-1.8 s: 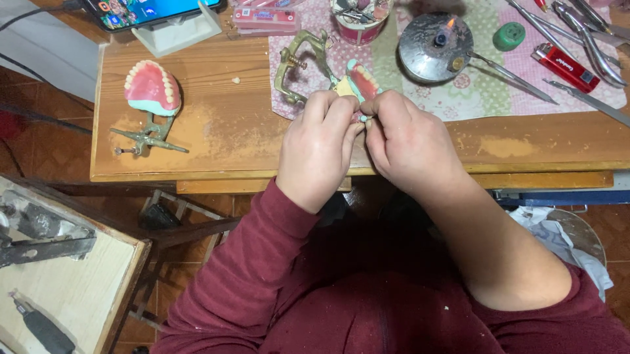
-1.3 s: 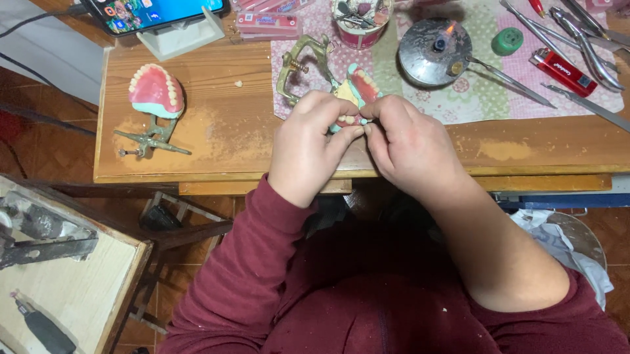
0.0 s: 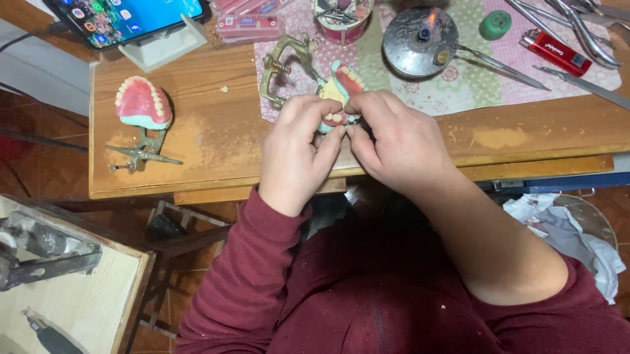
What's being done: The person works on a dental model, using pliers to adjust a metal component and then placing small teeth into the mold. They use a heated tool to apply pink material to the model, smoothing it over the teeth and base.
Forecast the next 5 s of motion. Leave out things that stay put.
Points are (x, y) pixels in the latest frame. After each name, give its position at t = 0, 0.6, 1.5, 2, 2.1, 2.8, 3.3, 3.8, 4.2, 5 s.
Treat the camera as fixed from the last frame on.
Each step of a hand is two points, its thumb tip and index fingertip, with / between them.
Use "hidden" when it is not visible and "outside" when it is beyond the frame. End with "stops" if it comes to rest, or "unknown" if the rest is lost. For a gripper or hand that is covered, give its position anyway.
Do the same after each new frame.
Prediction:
lower dental model on brass articulator: (332, 90) (333, 90) (332, 90) (332, 95) (331, 93) (332, 92) (331, 93) (334, 96) (335, 105) (342, 101)
small bent wire clasp: hidden hidden hidden (355, 122) (354, 120) (353, 120) (353, 121) hidden hidden (368, 117)
left hand: (341, 129)/(336, 107) (338, 125)/(332, 107) (338, 126)/(334, 107) (340, 129)/(334, 112) (340, 130)/(334, 112) (352, 126)/(337, 111) (348, 126)/(339, 111) (348, 132)/(337, 110) (342, 135)/(332, 113) (366, 136)/(345, 108)
right hand: (351, 129)/(352, 108) (348, 124)/(351, 106) (351, 124)/(342, 84) (347, 128)/(351, 106) (349, 128)/(351, 104) (359, 123)/(356, 110) (356, 123)/(358, 112) (390, 114)/(386, 84) (376, 127)/(385, 86) (371, 125)/(379, 113)

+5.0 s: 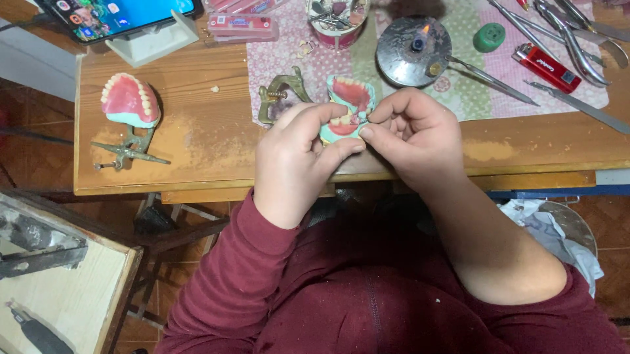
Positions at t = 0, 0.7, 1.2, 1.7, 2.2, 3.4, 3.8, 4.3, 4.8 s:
lower dental model on brass articulator: (338, 105) (333, 105) (331, 113) (317, 100) stops
translucent plastic bottle with nozzle: hidden outside outside (567, 99) (366, 145) outside outside outside outside
small bent wire clasp: (363, 121) (456, 107) hidden hidden hidden hidden hidden hidden hidden
left hand: (361, 142)/(340, 112) (367, 141)/(346, 115) (357, 155)/(348, 118) (338, 136)/(311, 93) (325, 137)/(283, 82) (330, 141)/(299, 104) (329, 141)/(312, 107) (327, 146)/(313, 109) (330, 157)/(315, 151)
right hand: (367, 129)/(375, 118) (464, 113)/(474, 113) outside (534, 118)/(595, 87) (353, 173)/(371, 127) outside outside (474, 108)/(477, 110) (469, 106)/(475, 107)

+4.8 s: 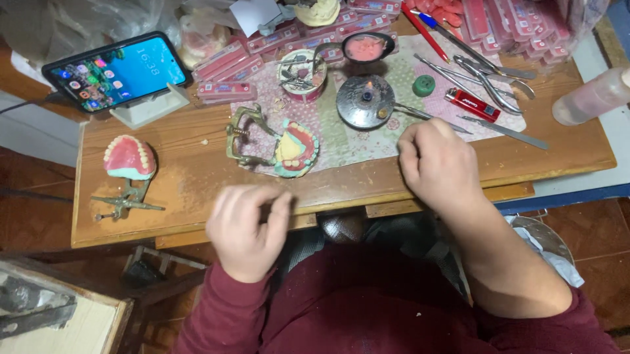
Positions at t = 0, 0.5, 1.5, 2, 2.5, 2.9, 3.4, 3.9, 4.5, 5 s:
small bent wire clasp: hidden (315, 195) (299, 171) (297, 173) (299, 171) (299, 168) (299, 168) (304, 166) stops
left hand: (289, 192)/(274, 187) (308, 196)/(307, 195) (285, 177)/(277, 154) (290, 174)/(282, 159) (290, 176)/(285, 158) (290, 175)/(284, 158) (293, 174)/(284, 158) stops
right hand: (403, 143)/(408, 143) (325, 195)/(326, 188) (306, 173)/(311, 172) (304, 176)/(308, 174) (304, 172)/(309, 174) (303, 171)/(311, 176) (304, 171)/(312, 174) (313, 164)/(324, 160) (311, 166)/(321, 155) (308, 163)/(315, 152)

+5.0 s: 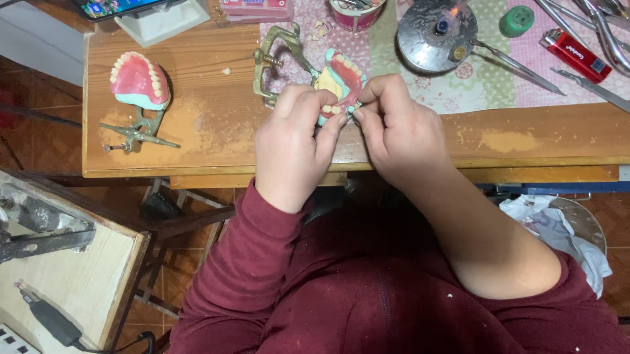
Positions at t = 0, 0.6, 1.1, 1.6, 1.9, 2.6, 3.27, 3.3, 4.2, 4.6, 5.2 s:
lower dental model on brass articulator: (328, 82) (326, 83) (327, 84) (327, 84) (326, 84) (325, 86) (307, 101) (307, 101) (321, 107) (240, 57) (234, 62)
metal wax spatula: (519, 67) (519, 67) (519, 67) (519, 67) (519, 67) (519, 67) (496, 63) (498, 66) (507, 71) (334, 134) (450, 110)
left hand: (342, 116)/(332, 100) (343, 116)/(332, 101) (342, 118)/(333, 101) (339, 120)/(330, 100) (339, 122)/(329, 100) (326, 133)/(310, 100) (260, 126)/(238, 83) (271, 129)/(243, 79) (306, 135)/(262, 93) (241, 104)/(183, 90) (233, 100)/(184, 96)
right hand: (357, 108)/(369, 95) (352, 115)/(353, 99) (351, 114)/(353, 102) (353, 119)/(355, 100) (347, 122)/(353, 101) (369, 116)/(383, 86) (509, 68)/(519, 64) (514, 68)/(527, 63) (491, 78)/(487, 63) (326, 204)/(328, 171) (374, 187)/(413, 115)

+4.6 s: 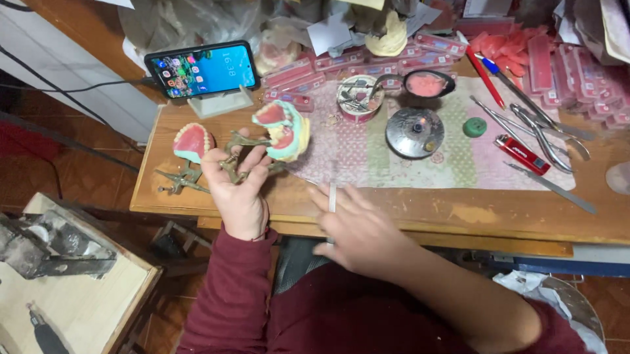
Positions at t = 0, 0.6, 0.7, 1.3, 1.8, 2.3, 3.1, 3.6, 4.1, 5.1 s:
lower dental model on brass articulator: (272, 138) (267, 140) (273, 143) (314, 155) (343, 147) stops
metal wax spatula: (333, 197) (417, 188) (485, 206) (544, 210) (467, 144) (478, 131) (460, 100) (465, 104) (461, 125) (416, 150)
left hand: (267, 168)/(228, 155) (260, 165)/(226, 160) (269, 169)/(229, 160) (298, 178)/(254, 152) (334, 173)/(292, 123) (336, 168)/(296, 136) (334, 175)/(295, 142) (335, 173)/(296, 140) (332, 171)/(295, 141) (323, 170)/(290, 137)
right hand: (322, 254)/(326, 226) (363, 244)/(394, 189) (410, 245)/(453, 201) (544, 214)/(536, 195) (482, 132)/(460, 138) (495, 124)/(471, 125) (485, 94)/(461, 99) (496, 94)/(467, 101) (497, 112)/(464, 123) (454, 157)/(427, 163)

